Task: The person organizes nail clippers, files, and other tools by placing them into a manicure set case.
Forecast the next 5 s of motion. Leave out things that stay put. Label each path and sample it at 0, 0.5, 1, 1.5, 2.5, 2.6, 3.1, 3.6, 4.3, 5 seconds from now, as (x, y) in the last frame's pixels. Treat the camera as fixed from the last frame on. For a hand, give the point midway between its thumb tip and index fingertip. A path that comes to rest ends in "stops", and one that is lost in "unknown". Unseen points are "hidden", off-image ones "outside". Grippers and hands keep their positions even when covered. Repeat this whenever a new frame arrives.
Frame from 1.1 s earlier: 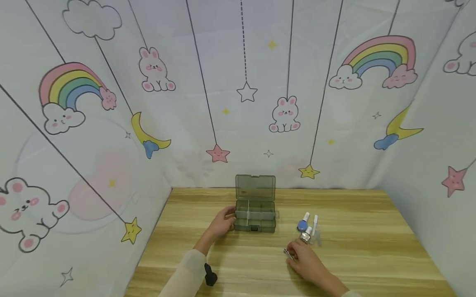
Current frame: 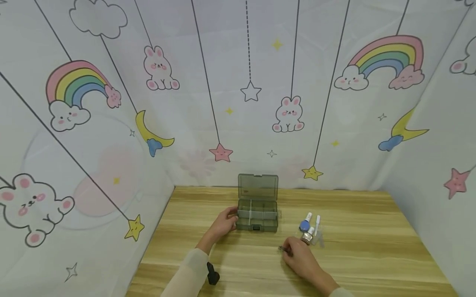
silver nail clipper: (283, 248) (275, 240) (259, 224) (247, 212) hidden hidden hidden hidden hidden hidden
right hand: (279, 249) (271, 239) (256, 224) (244, 214) (242, 213) (247, 214) (276, 220) (287, 227) (289, 231) (290, 234)

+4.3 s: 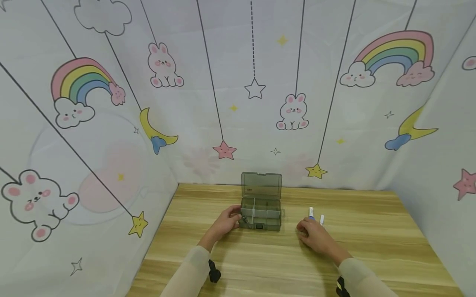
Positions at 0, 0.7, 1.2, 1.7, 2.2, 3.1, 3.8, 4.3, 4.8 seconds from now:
right hand: (292, 231) (293, 233) (285, 221) (267, 210) (254, 203) (253, 206) (290, 215) (303, 229) (302, 235)

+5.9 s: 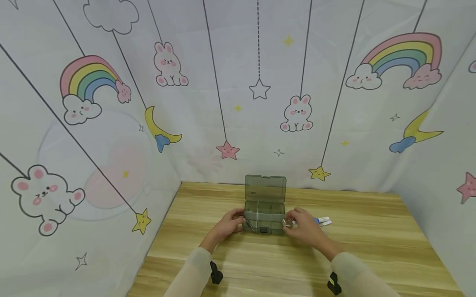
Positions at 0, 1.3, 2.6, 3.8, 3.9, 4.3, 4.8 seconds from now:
glittery pink nail polish bottle with white cap: (288, 223) (267, 226) stops
blue nail polish bottle with white cap: (318, 220) (318, 220) (314, 222) (302, 218) (298, 216) (283, 216) (271, 220)
right hand: (280, 223) (259, 217) (308, 220) (296, 217) (292, 217) (276, 218) (267, 220)

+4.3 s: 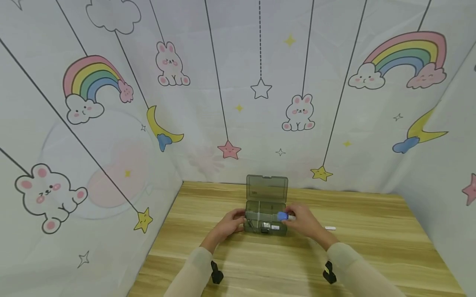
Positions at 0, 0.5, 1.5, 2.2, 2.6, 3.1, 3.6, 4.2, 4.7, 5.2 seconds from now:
blue nail polish bottle with white cap: (285, 216) (273, 219) (272, 224) stops
metal nail file with white handle: (329, 228) (329, 228) (329, 228) (329, 228) (329, 228) (329, 228) (324, 229) (321, 226) (304, 215) (282, 210)
right hand: (278, 217) (268, 220) (293, 216) (284, 222) (286, 221) (314, 222) (321, 226) (319, 226) (301, 215) (282, 211)

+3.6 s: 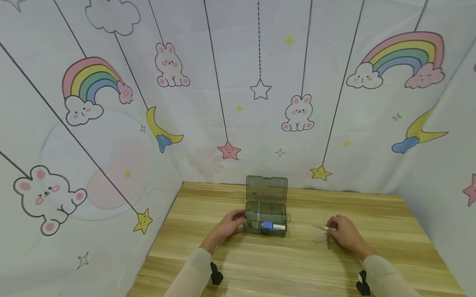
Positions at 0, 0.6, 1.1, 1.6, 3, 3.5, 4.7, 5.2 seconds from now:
metal nail file with white handle: (324, 229) (321, 226) (304, 215) (282, 210) (274, 214) stops
translucent glass nail file: (320, 240) (320, 240) (320, 240) (320, 240) (320, 240) (320, 240) (320, 234) (306, 219)
right hand: (321, 227) (319, 227) (301, 215) (282, 211) (301, 216) (315, 227) (321, 236) (305, 220)

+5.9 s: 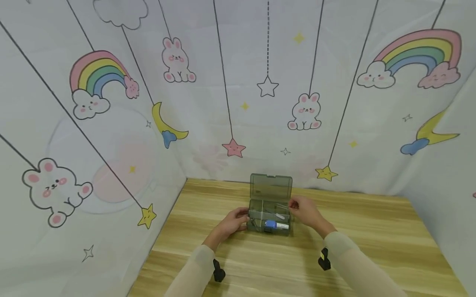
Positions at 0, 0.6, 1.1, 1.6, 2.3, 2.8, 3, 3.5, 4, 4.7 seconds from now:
translucent glass nail file: (333, 244) (333, 244) (333, 244) (333, 244) (333, 241) (331, 237) (329, 235) (326, 233) (311, 219) (278, 206)
right hand: (285, 207) (272, 206) (289, 209) (316, 222) (325, 232) (326, 235) (326, 235) (324, 234) (310, 219) (279, 208)

